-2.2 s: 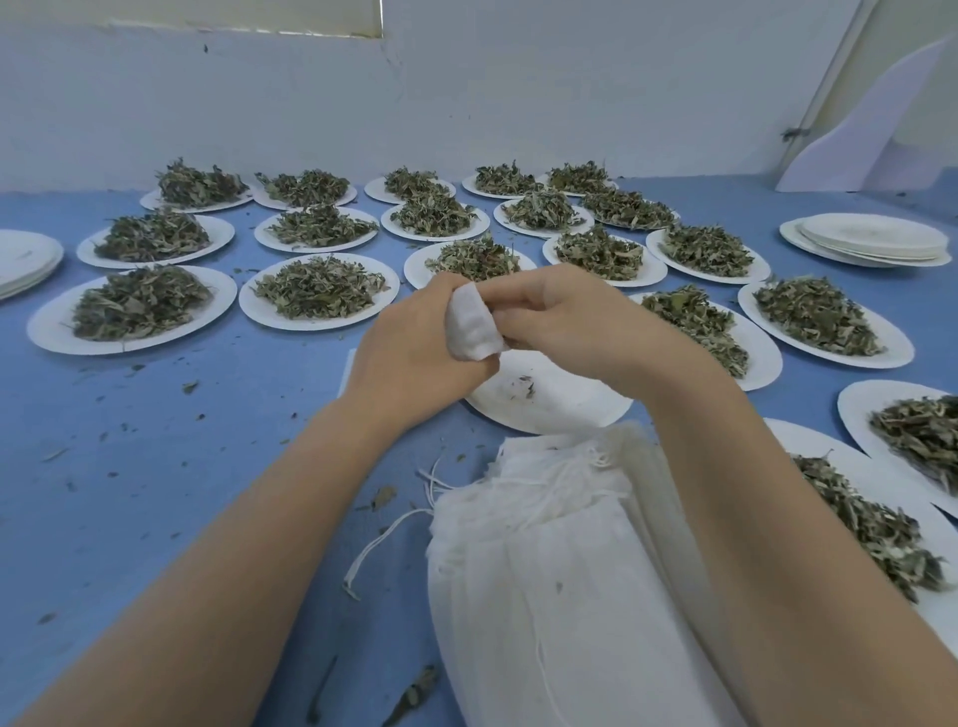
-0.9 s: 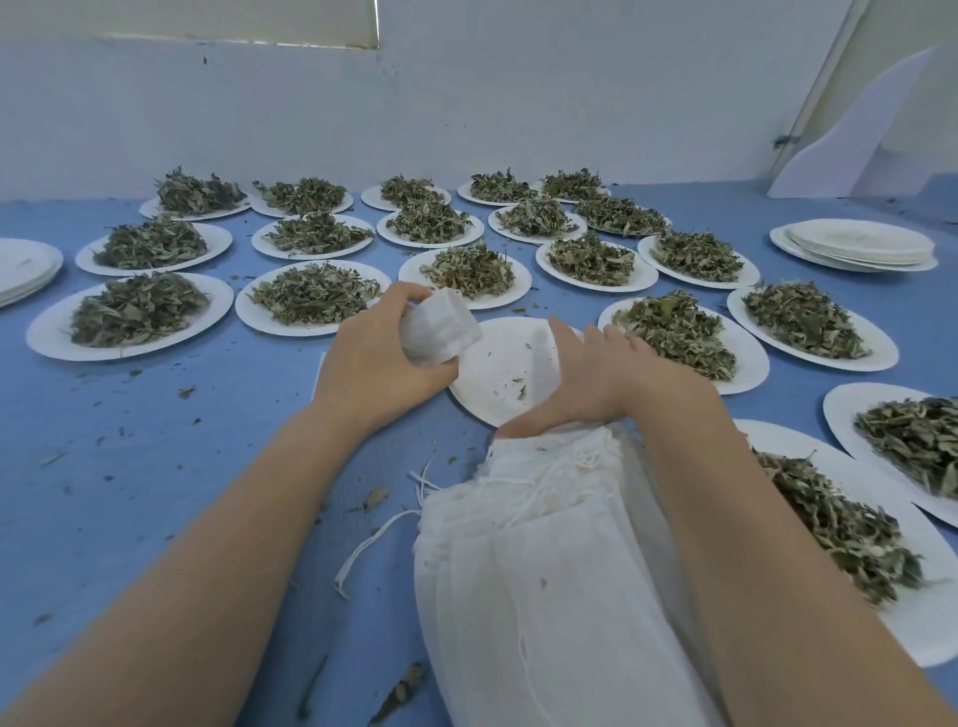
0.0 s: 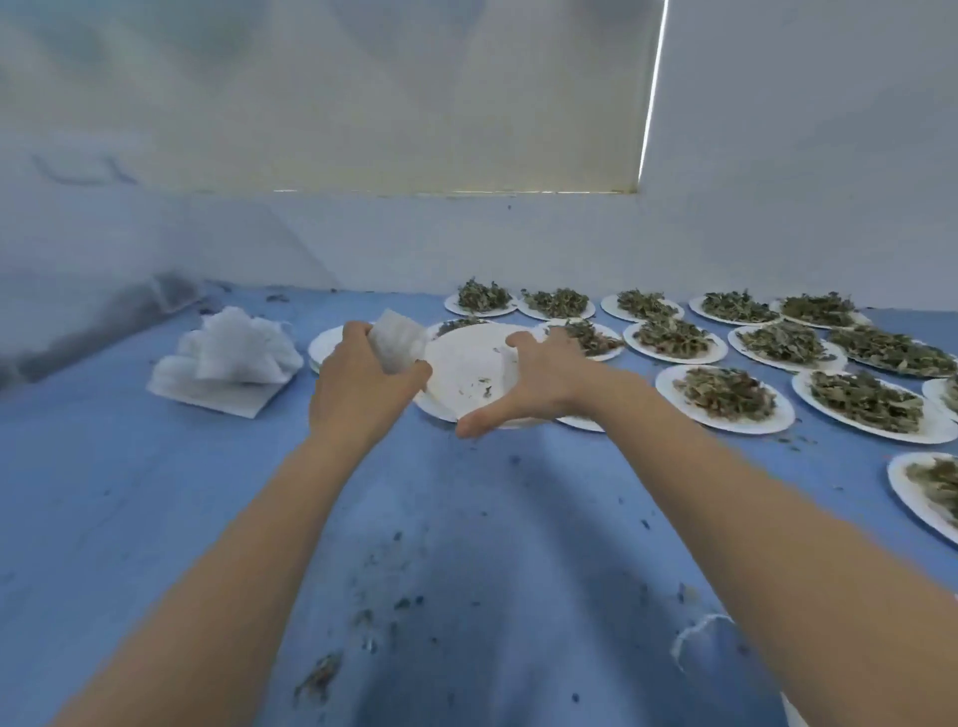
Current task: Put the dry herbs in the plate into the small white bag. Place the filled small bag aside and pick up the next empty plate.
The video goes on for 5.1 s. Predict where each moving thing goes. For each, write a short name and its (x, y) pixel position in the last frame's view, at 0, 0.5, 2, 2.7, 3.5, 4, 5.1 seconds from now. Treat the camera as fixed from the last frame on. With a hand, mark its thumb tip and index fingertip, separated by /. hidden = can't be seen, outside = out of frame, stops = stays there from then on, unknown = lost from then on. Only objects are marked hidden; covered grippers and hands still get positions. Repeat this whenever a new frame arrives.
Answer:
small white drawstring bag: (394, 343) (277, 357) (267, 351) stops
white paper plate: (479, 375) (357, 337) stops
small white drawstring bag: hidden hidden outside outside (696, 532) (601, 488) (417, 410)
left hand: (423, 360)/(382, 335) (284, 356)/(226, 326) (803, 595)/(796, 566) (826, 600)/(841, 614) (678, 405)/(691, 397) (638, 346)/(648, 315) (543, 454)/(537, 353)
right hand: (457, 432)/(505, 342) (332, 375)/(382, 328) (815, 652)/(708, 509) (841, 636)/(744, 561) (694, 436)/(713, 417) (636, 423)/(642, 424) (537, 366)/(513, 389)

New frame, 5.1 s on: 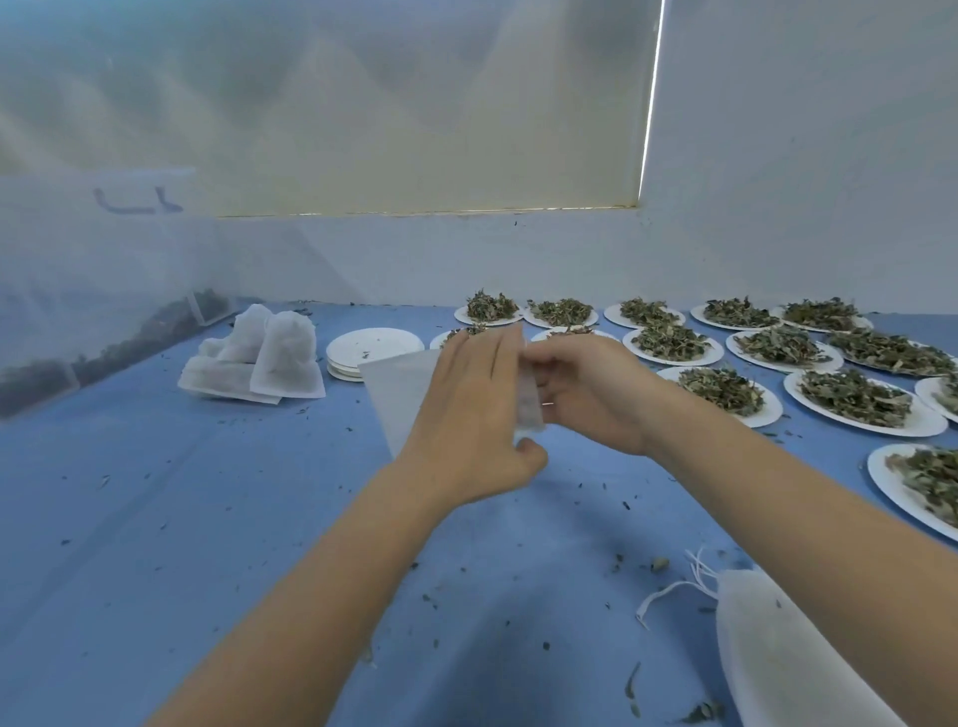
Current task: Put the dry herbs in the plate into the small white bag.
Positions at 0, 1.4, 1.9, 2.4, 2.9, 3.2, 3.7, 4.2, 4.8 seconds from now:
small white drawstring bag: (412, 393) (508, 403) (512, 406) (513, 404) (530, 400) (572, 377) (573, 384) (570, 375) (575, 372)
left hand: (522, 432)/(518, 345) (566, 393)/(548, 368) (574, 394)/(561, 368) (576, 392)/(563, 364) (580, 404)/(579, 355) (567, 392)/(571, 341) (583, 386)/(580, 348) (591, 379)/(580, 344) (608, 390)/(584, 337)
right hand: (515, 354)/(494, 374) (584, 361)/(583, 347) (569, 374)/(558, 365) (573, 378)/(565, 363) (581, 365)/(573, 359) (589, 359)/(580, 352) (580, 376)/(574, 378) (573, 378)/(578, 357) (571, 373)/(565, 372)

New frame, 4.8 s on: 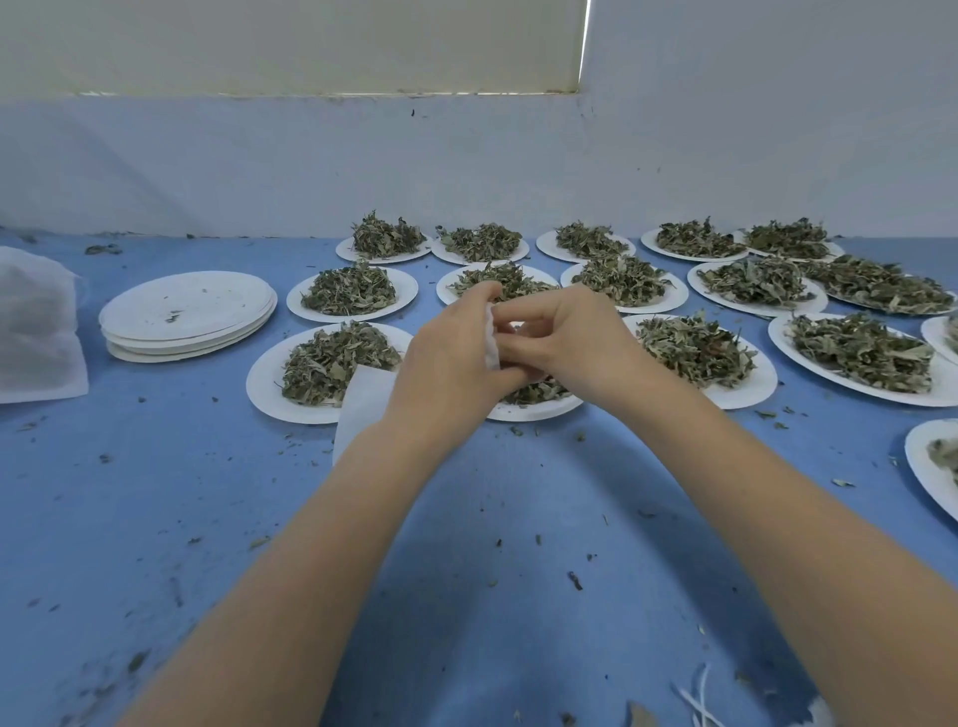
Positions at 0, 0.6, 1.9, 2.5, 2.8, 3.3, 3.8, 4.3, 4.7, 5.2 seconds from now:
small white drawstring bag: (489, 339) (504, 363) (484, 348) (482, 351) (491, 348) (493, 342) (479, 344) (471, 343) (471, 346) (474, 351)
pile of dry herbs: (533, 388) (540, 387) (526, 373) (528, 359) (534, 377) (531, 381) (525, 379) (517, 373) (512, 363) (514, 360)
left hand: (541, 365)/(504, 279) (515, 374)/(516, 266) (464, 380)/(440, 342) (457, 379)/(439, 345) (478, 372)/(459, 340) (493, 375)/(472, 336) (475, 375)/(448, 337) (458, 371)/(432, 336) (457, 373)/(434, 341) (461, 380)/(436, 348)
right hand: (483, 342)/(470, 343) (507, 366)/(479, 366) (512, 366)/(511, 330) (529, 321)/(519, 309) (495, 344)/(476, 319) (492, 332)/(489, 313) (500, 324)/(500, 326) (501, 373)/(511, 344) (514, 390)/(516, 352) (527, 381)/(518, 361)

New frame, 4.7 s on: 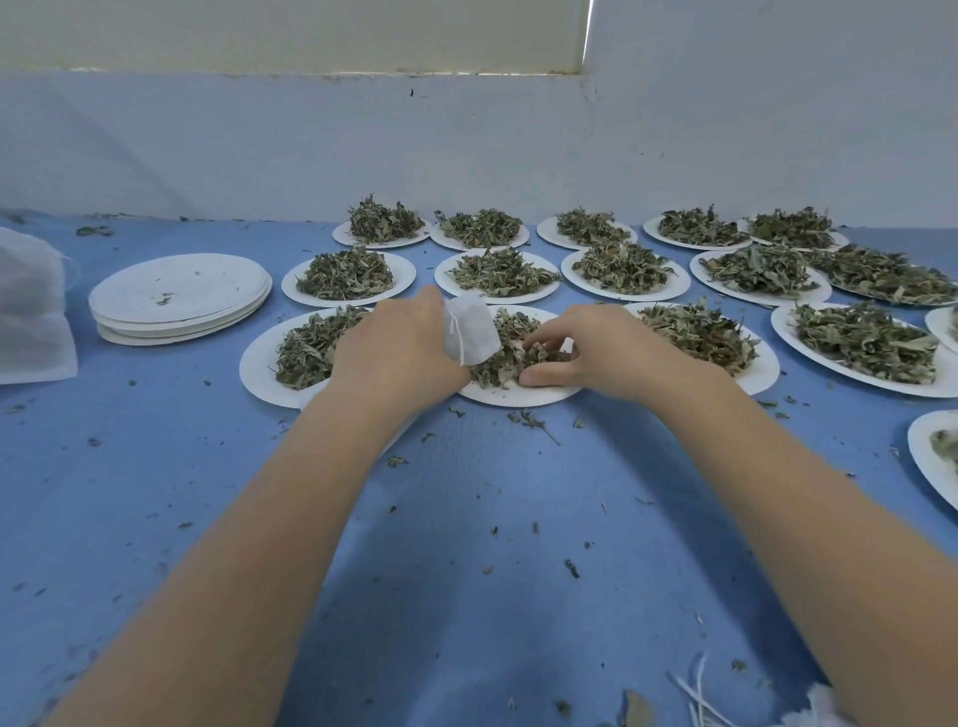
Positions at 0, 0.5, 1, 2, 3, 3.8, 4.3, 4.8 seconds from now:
small white drawstring bag: (469, 331) (472, 337) (492, 337) (491, 332) (449, 316) (461, 333) (478, 321) (493, 328)
pile of dry herbs: (510, 349) (512, 346) (517, 355) (518, 368) (493, 355) (512, 330) (500, 304) hidden
left hand: (454, 359)/(431, 326) (459, 366)/(434, 333) (485, 366)/(460, 327) (510, 358)/(485, 323) (451, 336)/(413, 309) (443, 354)/(427, 317) (486, 338)/(454, 307) (507, 342)/(483, 301)
right hand: (512, 377)/(515, 339) (526, 368)/(517, 348) (505, 328)/(479, 311) (482, 357)/(481, 367) (460, 370)/(464, 335) (523, 318)/(523, 316) (486, 324)/(464, 285) (488, 342)/(469, 340)

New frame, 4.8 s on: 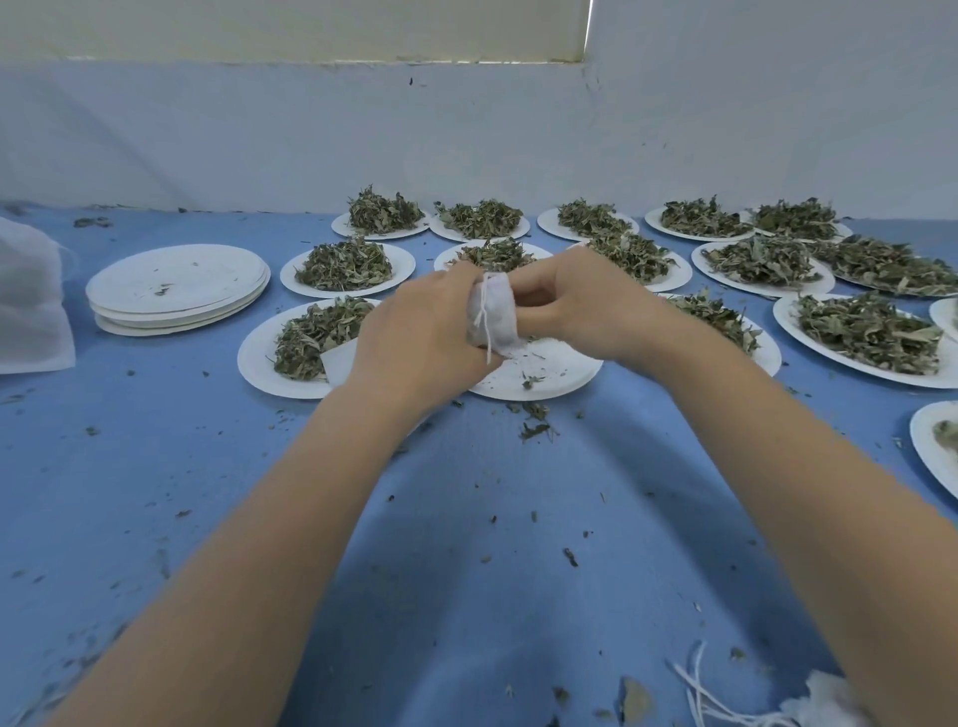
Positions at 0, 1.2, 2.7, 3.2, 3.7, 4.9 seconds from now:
small white drawstring bag: (493, 318) (443, 300) (480, 317) (456, 296) (417, 304) (448, 306)
pile of dry herbs: hidden (502, 341) (510, 361) (496, 350) (500, 346) (504, 365)
left hand: (507, 332)/(483, 291) (444, 321)/(413, 296) (501, 348)/(458, 316) (490, 314)/(451, 291) (439, 318)/(394, 299) (488, 319)/(453, 301)
right hand: (487, 331)/(468, 329) (545, 331)/(503, 322) (480, 317)/(461, 323) (454, 316)/(427, 307) (475, 340)/(479, 328) (439, 310)/(421, 301)

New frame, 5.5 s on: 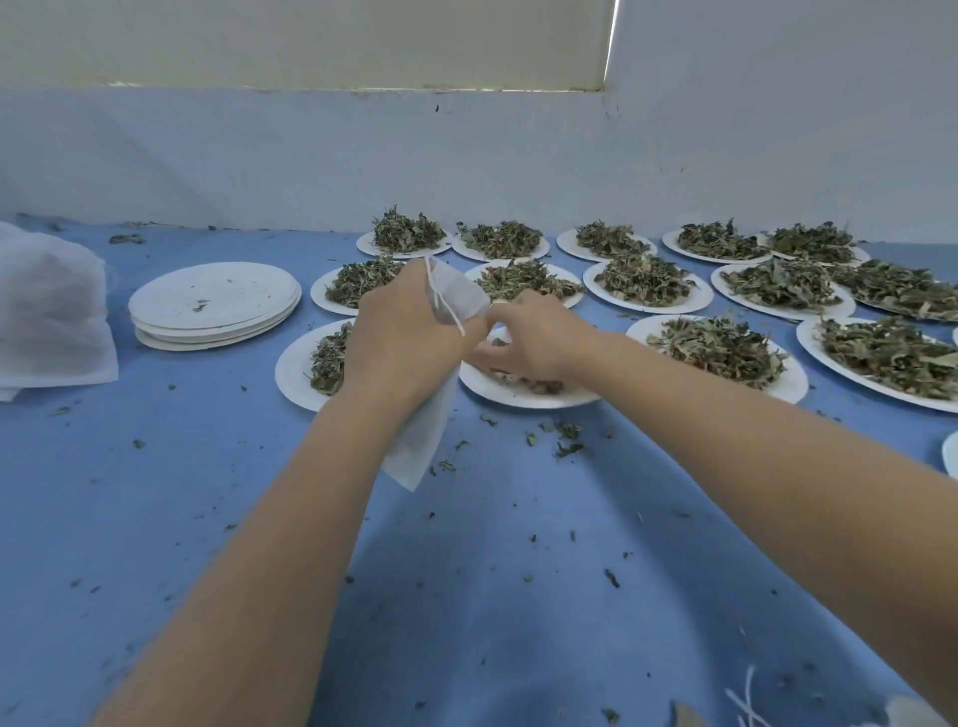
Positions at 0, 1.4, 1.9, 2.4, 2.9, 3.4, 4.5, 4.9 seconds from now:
small white drawstring bag: (446, 327) (472, 335) (497, 341) (479, 330) (486, 337) (465, 345) (79, 304) (50, 305)
white paper plate: (531, 361) (531, 361) (531, 361) (531, 361) (531, 361) (554, 371) (219, 273) (185, 289)
left hand: (488, 305)/(441, 305) (494, 342)/(452, 332) (526, 370)/(492, 344) (540, 323)/(502, 299) (550, 356)/(509, 292) (508, 356)/(474, 319) (149, 279)/(63, 262) (79, 314)/outside
right hand: (463, 351)/(483, 343) (539, 405)/(528, 402) (496, 328)/(480, 312) (495, 307)/(463, 295) (498, 332)/(473, 321) (527, 407)/(554, 321) (201, 340)/(308, 265) (146, 337)/(259, 281)

